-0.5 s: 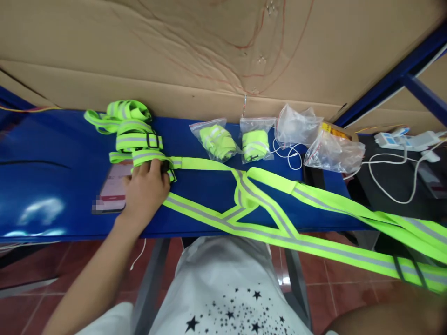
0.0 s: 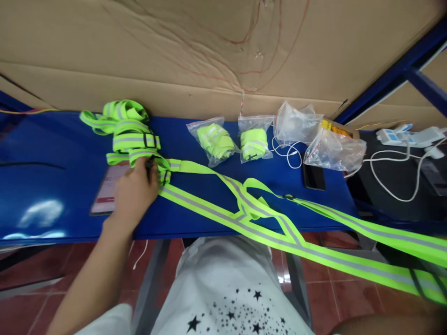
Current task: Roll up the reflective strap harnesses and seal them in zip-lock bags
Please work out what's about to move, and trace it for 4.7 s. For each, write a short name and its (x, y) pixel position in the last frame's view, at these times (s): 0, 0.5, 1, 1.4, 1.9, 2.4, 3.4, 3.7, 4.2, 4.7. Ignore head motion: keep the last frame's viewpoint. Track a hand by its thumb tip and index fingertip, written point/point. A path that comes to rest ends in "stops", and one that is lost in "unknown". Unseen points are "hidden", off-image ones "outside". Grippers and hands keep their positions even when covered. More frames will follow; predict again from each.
neon reflective strap harness with black buckle: (262, 209) (241, 204) (241, 199) (240, 199) (238, 149) (239, 140) (230, 139) (233, 142) (226, 130) (239, 139)
left hand: (157, 168)/(150, 162) (140, 159)/(105, 129) (202, 187)/(226, 154) (212, 160)/(235, 127) (241, 102)/(230, 3) (198, 140)/(258, 122) (249, 104)/(244, 78) (256, 116)/(250, 89) (215, 81)/(274, 102) (259, 140)/(274, 129)

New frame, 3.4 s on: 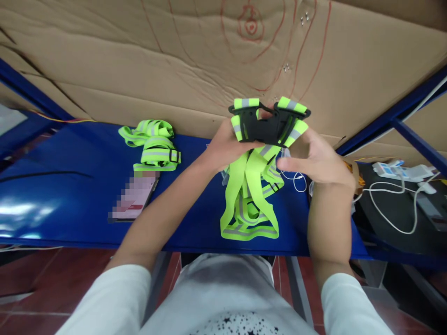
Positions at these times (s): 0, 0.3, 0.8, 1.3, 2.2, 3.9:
neon reflective strap harness with black buckle: (257, 166) (259, 168) (267, 164) (269, 168) (268, 157) (343, 124)
left hand: (275, 141)/(271, 121) (280, 151)/(274, 130) (275, 141)/(301, 148) (292, 173)/(297, 164) (271, 172)/(280, 155) (262, 168)/(268, 151)
right hand: (274, 156)/(262, 119) (273, 144)/(275, 116) (308, 141)/(287, 126) (326, 198)/(289, 132) (301, 154)/(293, 100) (416, 97)/(416, 95)

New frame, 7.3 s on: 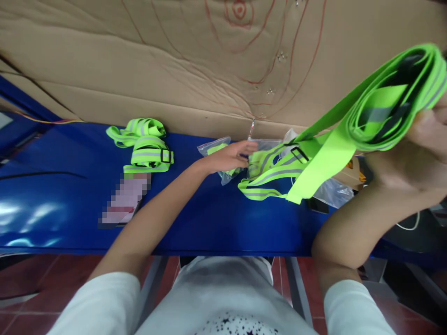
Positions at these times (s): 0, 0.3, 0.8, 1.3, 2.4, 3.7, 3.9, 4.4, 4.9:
neon reflective strap harness with black buckle: (356, 126) (303, 127) (269, 144) (276, 138) (265, 155) (262, 150) (251, 146) (253, 149) (258, 143)
left hand: (254, 170)/(263, 151) (258, 150)/(287, 122) (283, 160)/(279, 148) (267, 172)/(264, 164) (275, 149)/(284, 140) (273, 168)/(274, 165) (264, 155)/(271, 149) (264, 163)/(260, 112) (263, 166)/(268, 139)
right hand: (415, 131)/(413, 86) (329, 134)/(345, 83) (282, 128)/(295, 94) (287, 137)/(296, 99) (280, 154)/(273, 153) (267, 148)/(262, 116) (276, 142)/(247, 122) (277, 132)/(265, 117) (257, 149)/(263, 122)

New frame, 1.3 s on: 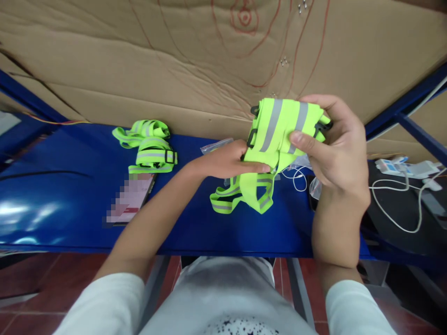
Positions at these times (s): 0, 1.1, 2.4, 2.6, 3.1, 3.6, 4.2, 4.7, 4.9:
neon reflective strap harness with black buckle: (279, 140) (269, 156) (265, 152) (255, 148) (257, 151) (262, 145) (260, 144) (242, 128) (256, 138)
left hand: (270, 173)/(267, 165) (280, 150)/(288, 142) (276, 169)/(277, 166) (269, 156)/(275, 151) (268, 164)/(264, 115) (267, 167)/(271, 140) (272, 153)/(276, 149) (255, 131)/(259, 121) (264, 152)/(270, 118)
right hand: (291, 139)/(300, 103) (284, 155)/(278, 154) (270, 149)/(266, 119) (279, 144)/(253, 125) (281, 134)/(269, 120) (261, 151)/(267, 124) (267, 142)/(267, 130) (262, 145)/(255, 133) (269, 143)/(271, 101)

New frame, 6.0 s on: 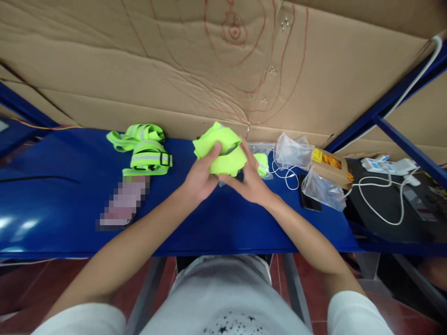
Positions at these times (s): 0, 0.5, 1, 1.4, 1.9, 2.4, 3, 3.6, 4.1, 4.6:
neon reflective strap harness with black buckle: (221, 151) (231, 187) (237, 195) (239, 199) (235, 203) (227, 188) (232, 176) (230, 179) (238, 172) (236, 186)
clear zip-lock bag: (323, 190) (311, 189) (324, 164) (249, 163) (251, 161) (235, 157) (224, 137) (205, 149) (211, 152) (211, 178)
left hand: (228, 148)/(231, 142) (234, 180)/(235, 172) (241, 207)/(239, 190) (243, 206)/(246, 191) (245, 207)/(237, 185) (236, 184)/(229, 178) (237, 189)/(231, 167) (222, 177)/(239, 173) (236, 189)/(248, 195) (235, 191)/(238, 174)
right hand: (221, 175)/(230, 144) (315, 181)/(319, 182) (312, 180)/(312, 174) (249, 185)/(236, 178) (241, 191)/(228, 183) (243, 196)/(228, 189) (234, 185)/(236, 177) (234, 178)/(235, 175) (244, 171)/(246, 176) (239, 194)/(235, 181)

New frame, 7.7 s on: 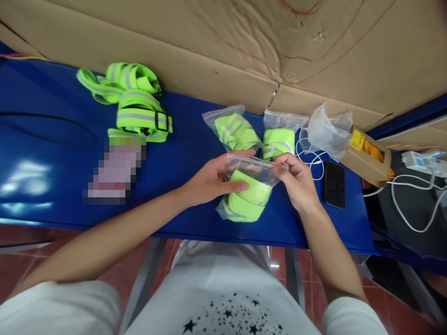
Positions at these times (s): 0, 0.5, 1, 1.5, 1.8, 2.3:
neon reflective strap harness with black buckle: (247, 197) (248, 205) (247, 214) stops
clear zip-lock bag: (247, 189) (248, 198) (247, 206) (248, 209) stops
left hand: (251, 188)/(256, 154) (253, 196)/(259, 160) (254, 203)/(262, 165) (256, 187)/(255, 170) (253, 175)/(248, 176) (252, 178)/(246, 179)
right hand: (271, 167)/(273, 169) (265, 175)/(267, 175) (258, 180)/(260, 182) (256, 183)/(256, 183) (256, 182)/(257, 181) (254, 181)/(254, 184)

